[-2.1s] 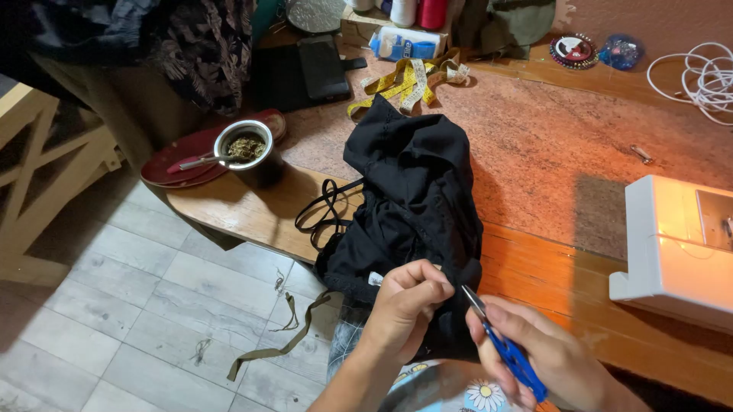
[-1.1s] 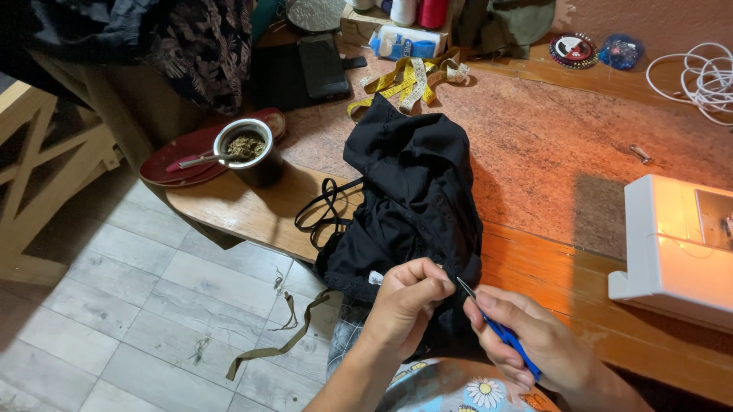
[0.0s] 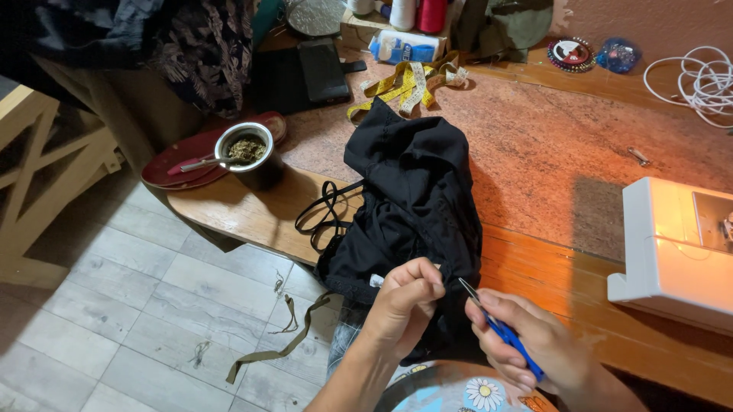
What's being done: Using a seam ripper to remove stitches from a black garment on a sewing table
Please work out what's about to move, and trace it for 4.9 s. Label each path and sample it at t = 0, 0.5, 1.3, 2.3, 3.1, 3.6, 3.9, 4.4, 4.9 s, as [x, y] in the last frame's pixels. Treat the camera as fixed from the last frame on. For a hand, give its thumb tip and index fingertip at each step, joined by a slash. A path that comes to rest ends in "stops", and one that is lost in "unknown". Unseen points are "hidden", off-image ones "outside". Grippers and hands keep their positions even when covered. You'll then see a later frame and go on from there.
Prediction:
blue thread snips: [502, 330] [496, 329] [496, 327] [493, 326] [486, 253] [484, 261] [482, 265] [490, 253] [494, 260]
left hand: [442, 289]/[435, 289] [441, 290]/[434, 291] [440, 293]/[433, 290] [437, 291]/[432, 290] [443, 268]/[428, 265] [438, 260]/[433, 264] [430, 266]/[425, 269] [422, 284]/[421, 280] [424, 284]/[419, 282]
right hand: [482, 291]/[478, 329] [474, 290]/[473, 329] [476, 288]/[473, 326] [470, 289]/[470, 326] [454, 261]/[459, 265] [453, 265]/[461, 272] [449, 268]/[457, 275] [457, 255]/[462, 263] [456, 263]/[461, 260]

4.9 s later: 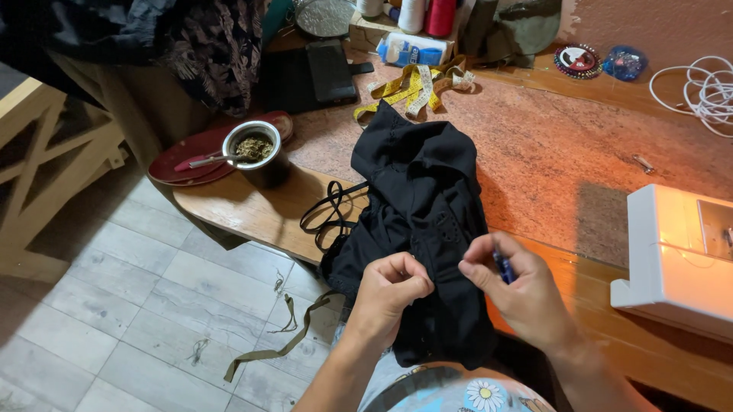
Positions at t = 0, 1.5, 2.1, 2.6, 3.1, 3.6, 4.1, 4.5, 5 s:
blue thread snips: [502, 263] [495, 338] [494, 327] [493, 327] [494, 325] [492, 321] stops
left hand: [431, 286]/[426, 283] [455, 284]/[449, 282] [450, 286]/[449, 281] [450, 286]/[448, 280] [449, 287]/[448, 280] [449, 287]/[450, 281] [438, 286]/[441, 280] stops
right hand: [463, 265]/[469, 263] [483, 301]/[464, 328] [480, 290]/[467, 323] [479, 290]/[467, 321] [477, 289]/[468, 323] [472, 290]/[472, 321] [473, 286]/[467, 323] stops

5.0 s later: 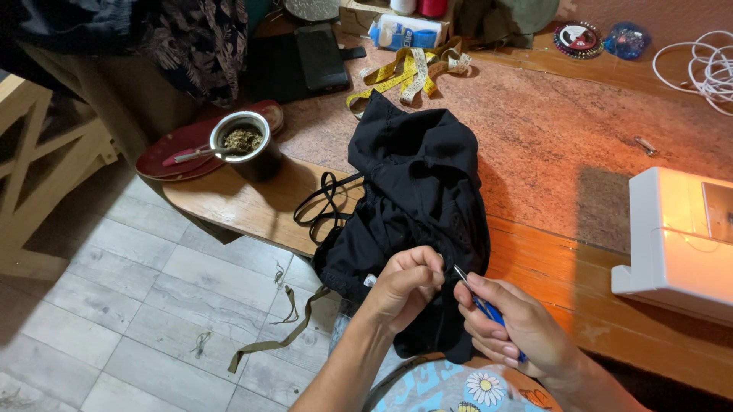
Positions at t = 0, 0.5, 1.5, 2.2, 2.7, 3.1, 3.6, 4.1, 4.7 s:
blue thread snips: [487, 309] [485, 309] [478, 251] [490, 248] [511, 266] [504, 288] [496, 312] [487, 306] [486, 305]
left hand: [436, 280]/[438, 273] [435, 279]/[438, 272] [445, 258]/[436, 264] [436, 260]/[430, 261] [439, 273]/[437, 271] [442, 266]/[437, 265] [446, 274]/[442, 268] stops
right hand: [470, 275]/[466, 310] [464, 276]/[468, 309] [452, 256]/[458, 256] [464, 252]/[473, 257] [484, 256]/[467, 243] [464, 349]/[473, 349] [491, 282]/[468, 316] [482, 271]/[462, 309] [481, 274]/[464, 309]

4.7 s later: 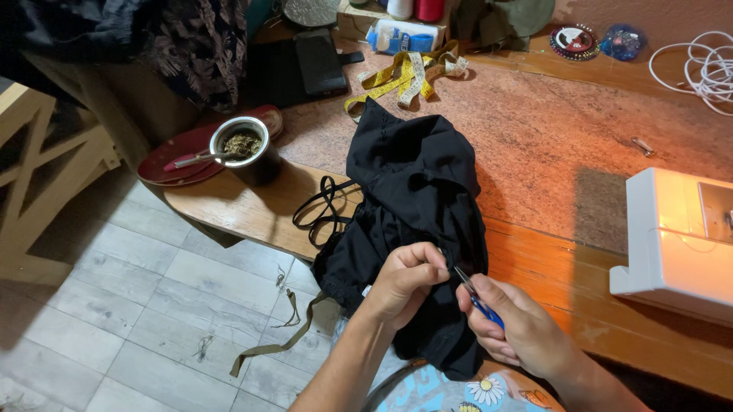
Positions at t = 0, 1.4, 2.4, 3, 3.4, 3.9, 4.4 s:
right hand: [479, 275]/[463, 310] [478, 269]/[467, 306] [482, 265]/[475, 300] [477, 267]/[468, 305] [477, 268]/[468, 305] [476, 270]/[468, 303] [479, 275]/[473, 307]

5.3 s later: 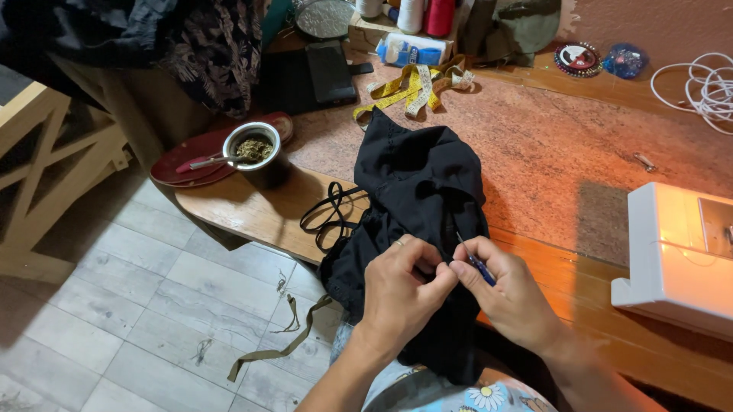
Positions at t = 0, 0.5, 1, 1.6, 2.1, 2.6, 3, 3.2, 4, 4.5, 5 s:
black garment: [418, 229] [416, 231] [421, 239] [408, 234] [403, 230] stops
blue thread snips: [479, 263] [488, 257] [509, 133] [472, 130] [425, 204] [506, 300] [485, 300] [482, 299] stops
left hand: [447, 265]/[436, 270] [433, 275]/[427, 276] [403, 325]/[396, 321] [404, 300]/[393, 297] [444, 273]/[440, 270] [449, 265]/[443, 260] [449, 266]/[442, 262] [450, 265]/[443, 262] [450, 269]/[444, 264] stops
right hand: [455, 264]/[455, 267] [463, 257]/[462, 254] [494, 126]/[481, 124] [425, 155]/[434, 133] [408, 203]/[390, 207] [500, 270]/[472, 290] [480, 271]/[467, 303] stops

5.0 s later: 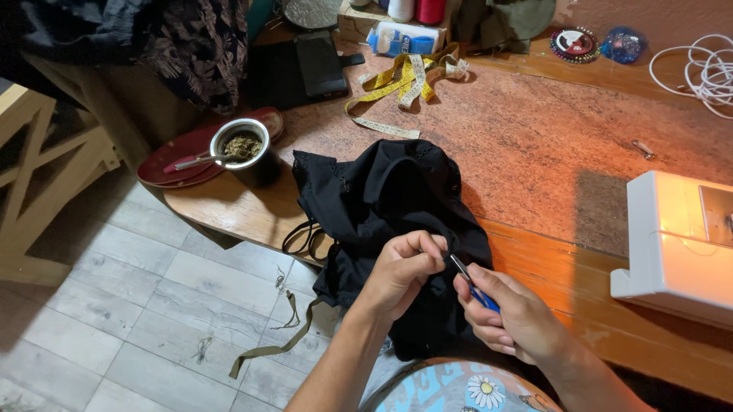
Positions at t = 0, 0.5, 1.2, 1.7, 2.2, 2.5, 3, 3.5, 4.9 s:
blue thread snips: [478, 291] [477, 291] [478, 289] [477, 289] [475, 252] [466, 249] [469, 252] [477, 240] [482, 268]
left hand: [441, 266]/[437, 258] [442, 268]/[438, 260] [440, 267]/[434, 263] [441, 270]/[435, 264] [432, 300]/[427, 298] [430, 276]/[416, 285] [430, 278]/[426, 284] [423, 281]/[416, 283] [438, 272]/[434, 269]
right hand: [474, 264]/[464, 298] [472, 264]/[464, 296] [474, 260]/[465, 294] [471, 262]/[465, 294] [443, 272]/[445, 248] [436, 266]/[437, 252] [443, 264]/[446, 256] [445, 264]/[454, 244] [465, 281]/[455, 263]

